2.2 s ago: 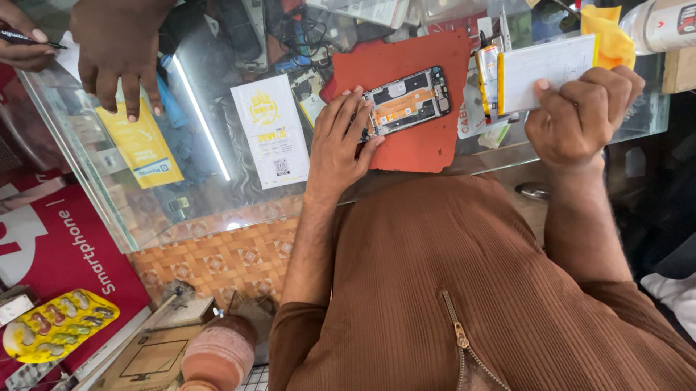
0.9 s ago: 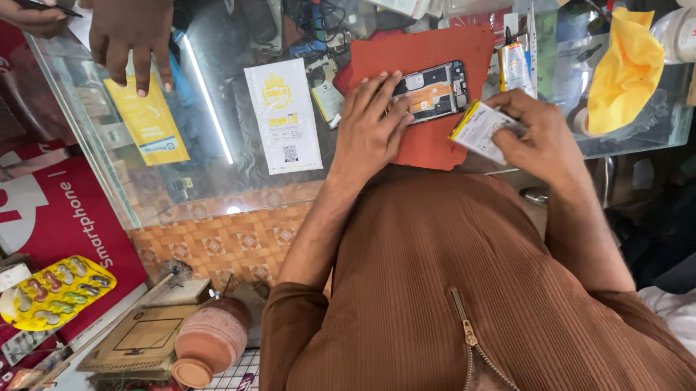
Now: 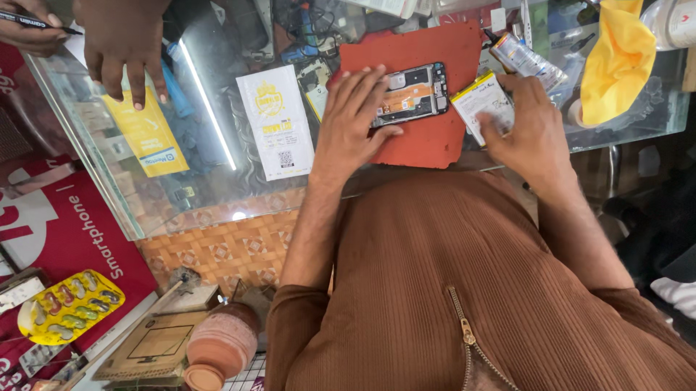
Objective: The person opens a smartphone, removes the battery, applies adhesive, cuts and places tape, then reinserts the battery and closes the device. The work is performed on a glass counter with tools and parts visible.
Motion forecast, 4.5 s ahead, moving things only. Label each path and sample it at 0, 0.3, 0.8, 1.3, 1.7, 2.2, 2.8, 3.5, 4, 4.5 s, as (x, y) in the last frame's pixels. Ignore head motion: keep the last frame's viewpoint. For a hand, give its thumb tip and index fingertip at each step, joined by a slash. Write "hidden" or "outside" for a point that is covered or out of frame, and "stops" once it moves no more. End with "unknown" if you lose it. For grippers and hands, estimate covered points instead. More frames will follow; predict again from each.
opened smartphone: (399, 97) (398, 96) (403, 94) (407, 95) (408, 95) (404, 96) (402, 100) (406, 91) (399, 98) (384, 98)
left hand: (402, 133)/(382, 80) (373, 130)/(360, 108) (386, 134)/(375, 110) (387, 133)/(379, 110) (384, 125)/(379, 111) (367, 112)/(360, 92) (373, 111)/(354, 87) (385, 103)/(367, 75) (388, 114)/(386, 95) (388, 122)/(389, 101)
right hand: (483, 115)/(504, 81) (470, 127)/(493, 94) (422, 123)/(415, 104) (410, 131)/(398, 107) (405, 135)/(396, 113) (404, 138)/(395, 117) (397, 134)/(395, 122) (407, 137)/(402, 126) (524, 164)/(538, 151) (489, 70)/(519, 31)

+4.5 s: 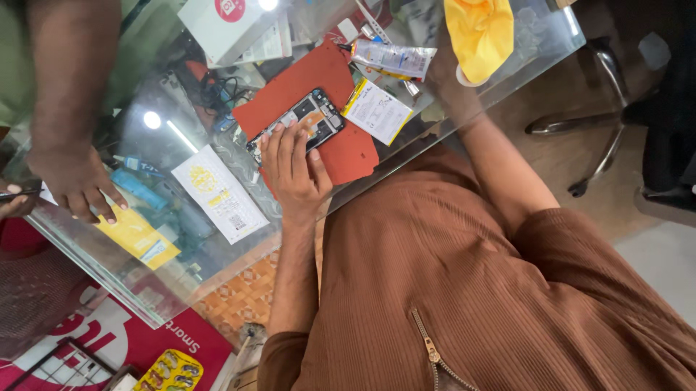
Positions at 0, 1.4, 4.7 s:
opened smartphone: (297, 129) (304, 124) (310, 124)
left hand: (311, 148)/(302, 130) (318, 143)/(311, 125) (325, 138)/(339, 128)
right hand: (392, 55)/(398, 8) (467, 20)/(478, 6) outside

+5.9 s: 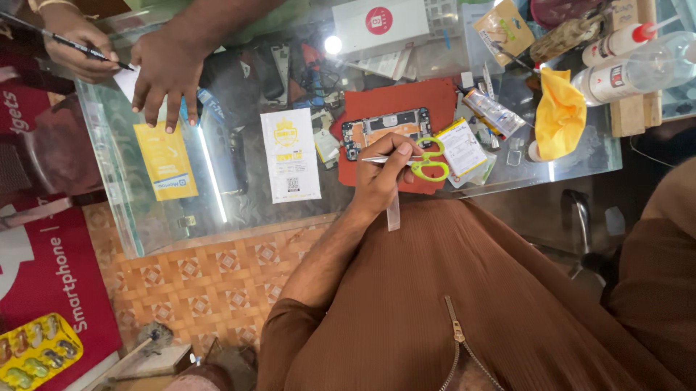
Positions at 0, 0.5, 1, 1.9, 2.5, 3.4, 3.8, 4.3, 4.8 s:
green-handled scissors: (416, 159) (413, 157) (407, 146) (453, 141) (433, 179) (437, 174) (436, 169) (437, 164) (465, 156)
clear plastic film sheet: (393, 210) (389, 209) (382, 202) (415, 156) (384, 109) (413, 131) (412, 139) (417, 149) (427, 171)
left hand: (405, 147)/(416, 156) (398, 147)/(410, 155) (388, 135)/(402, 144) (402, 125)/(397, 110) (402, 133)/(391, 119) (424, 153)/(415, 140) (427, 164)/(421, 153) (424, 177)/(420, 162) (421, 192)/(422, 182)

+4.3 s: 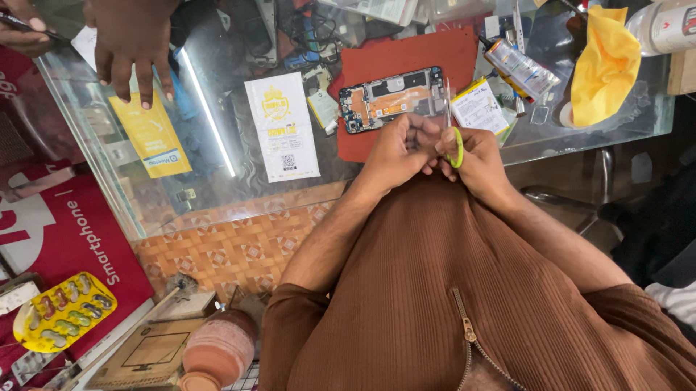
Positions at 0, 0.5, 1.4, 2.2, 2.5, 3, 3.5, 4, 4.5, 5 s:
green-handled scissors: (452, 133) (488, 124) (532, 181) (454, 159) (451, 157) (451, 157) (453, 150) (443, 159) (565, 57) (577, 67)
clear plastic film sheet: (428, 114) (440, 142) hidden hidden hidden hidden hidden hidden hidden hidden
narrow clear tape strip: hidden hidden (439, 97) (434, 111) (440, 119) (441, 122) (433, 132) (434, 138) (413, 103) (442, 133)
left hand: (437, 148)/(432, 129) (432, 167)/(433, 155) (430, 118)/(423, 118) (419, 121)/(425, 128) (429, 123)/(428, 133) (432, 123)/(428, 133) (429, 127)/(431, 138) (420, 130)/(430, 142) (404, 110)/(414, 107) (423, 138)/(430, 124)
right hand: (446, 133)/(438, 153) (462, 136)/(461, 129) (510, 183)/(509, 190) (440, 182)/(448, 180) (438, 175)/(450, 178) (439, 165)/(452, 182) (439, 161)/(448, 177) (437, 168)/(442, 154) (562, 106)/(573, 88) (484, 131)/(484, 118)

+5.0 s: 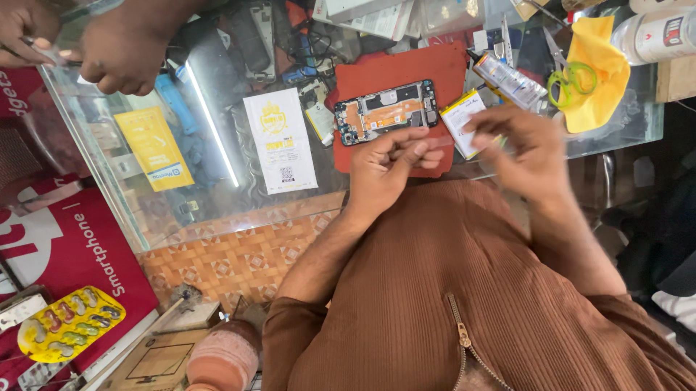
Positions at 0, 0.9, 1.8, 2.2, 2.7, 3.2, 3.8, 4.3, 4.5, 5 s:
narrow clear tape strip: (437, 142) (438, 138) (431, 152) (416, 128) (410, 150) (405, 160) (427, 121) (408, 113) (402, 114) (405, 121)
left hand: (418, 147)/(425, 134) (426, 150)/(435, 139) (422, 160)/(439, 160) (420, 157)/(438, 155) (395, 141)/(416, 135) (389, 153)/(415, 140) (262, 238)/(354, 221) (300, 137)/(295, 134) (342, 121)/(324, 102) (381, 104)/(355, 77)
right hand: (479, 139)/(478, 126) (450, 149)/(445, 135) (438, 153)/(432, 143) (436, 152)/(441, 148) (430, 184)/(441, 184) (419, 158)/(411, 152) (444, 102)/(451, 99) (412, 101)/(415, 104) (409, 105)/(409, 103) (420, 115)/(408, 106)

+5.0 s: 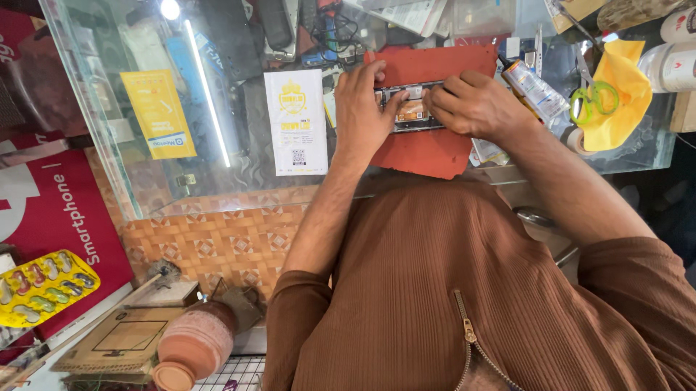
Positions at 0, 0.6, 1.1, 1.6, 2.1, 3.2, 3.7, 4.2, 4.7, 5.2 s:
narrow clear tape strip: (426, 111) (434, 121) hidden hidden hidden hidden hidden hidden hidden (441, 124)
left hand: (406, 91)/(385, 60) (408, 87)/(388, 53) (398, 84)/(390, 53) (401, 86)/(389, 56) (399, 90)/(388, 61) (402, 88)/(391, 60) (401, 88)/(388, 60) (401, 87)/(389, 59) (403, 87)/(390, 60) (361, 81)/(355, 86)
right hand: (442, 106)/(432, 96) (448, 111)/(437, 96) (432, 108)/(416, 91) (435, 104)/(444, 98) (434, 98)/(439, 96) (435, 109)/(444, 99) (434, 108)/(435, 94) (433, 100)/(439, 90) (430, 96)/(442, 92) (527, 128)/(531, 119)

